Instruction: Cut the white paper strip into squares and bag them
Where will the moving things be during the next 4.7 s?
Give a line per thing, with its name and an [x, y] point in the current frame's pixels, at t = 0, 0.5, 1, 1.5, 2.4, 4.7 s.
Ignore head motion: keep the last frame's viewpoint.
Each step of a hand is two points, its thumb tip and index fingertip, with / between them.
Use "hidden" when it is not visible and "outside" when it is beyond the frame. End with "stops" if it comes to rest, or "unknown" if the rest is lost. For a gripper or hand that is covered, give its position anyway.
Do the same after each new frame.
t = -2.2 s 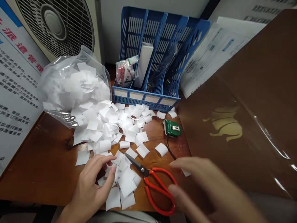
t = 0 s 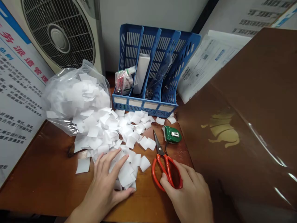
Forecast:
pile of white paper squares: [118, 144] [111, 141] [107, 135] [98, 116] [78, 96] [99, 137]
left hand: [126, 180]/[127, 157] [118, 166]/[96, 135] [113, 157]/[106, 132] [106, 141]/[103, 116] [82, 114]/[71, 87] [70, 112]/[70, 113]
right hand: [168, 172]/[173, 161] [123, 137]/[136, 125] [111, 136]/[118, 126] [99, 122]/[109, 113] [76, 94]/[82, 82] [67, 105]/[61, 94]

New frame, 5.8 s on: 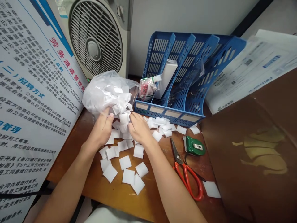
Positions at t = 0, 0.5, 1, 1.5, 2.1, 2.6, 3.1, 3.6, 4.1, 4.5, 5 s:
green tape measure: [194, 146] [194, 146] [194, 146] [194, 146] [194, 146] [194, 146] [194, 146] [194, 146] [198, 148] [198, 163] [198, 163]
clear plastic bag of paper squares: [109, 94] [107, 90] [105, 91] [108, 101] stops
pile of white paper squares: [128, 139] [126, 142] [129, 141] [133, 144] [137, 142] [138, 141] [139, 142] [140, 143] [139, 141] [141, 141] [141, 136]
left hand: [112, 113]/[114, 104] [103, 102]/[108, 95] [99, 103]/[105, 94] [119, 161]/[113, 134] [130, 176]/[124, 143] [133, 173]/[126, 142] [133, 173]/[126, 142] [134, 172]/[127, 143] [134, 172]/[127, 142] [133, 171]/[127, 142] [134, 155]/[127, 131]
right hand: [131, 123]/[127, 118] [111, 120]/[123, 110] [99, 139]/[102, 127] [184, 130]/[182, 130] [195, 124]/[194, 117] [219, 85]/[192, 90] [221, 95]/[193, 102] [212, 119]/[193, 122] [192, 150]/[197, 144] [197, 142]/[197, 135] [192, 139]/[192, 133]

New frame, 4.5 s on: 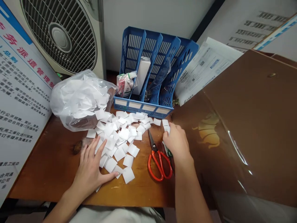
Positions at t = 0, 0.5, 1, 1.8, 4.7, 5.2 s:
clear plastic bag of paper squares: [83, 100] [83, 100] [83, 100] [83, 100] [79, 95] [77, 94]
pile of white paper squares: [119, 138] [118, 133] [115, 135] [110, 137] [115, 170] [115, 170]
left hand: [114, 168]/[106, 141] [115, 152]/[106, 130] [100, 174]/[88, 150] [118, 152]/[99, 126] [94, 89]/[86, 77] [93, 98]/[77, 80]
right hand: [168, 132]/[168, 126] [165, 130]/[165, 125] [172, 130]/[171, 125] [110, 130]/[104, 127] [95, 110]/[94, 113] [95, 109]/[94, 114]

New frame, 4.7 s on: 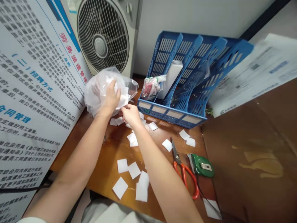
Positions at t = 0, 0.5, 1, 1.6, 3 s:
clear plastic bag of paper squares: [109, 93] [108, 91] [105, 97] [102, 99] [102, 99]
pile of white paper squares: [135, 167] [135, 167] [135, 167] [135, 167] [128, 148]
left hand: [123, 88]/[117, 77] [120, 97]/[109, 79] [127, 99]/[116, 80] [93, 119]/[64, 102] [130, 149]/[121, 127]
right hand: [121, 108]/[119, 110] [123, 107]/[122, 111] [134, 120]/[127, 120] [158, 127]/[151, 124] [128, 139]/[128, 128]

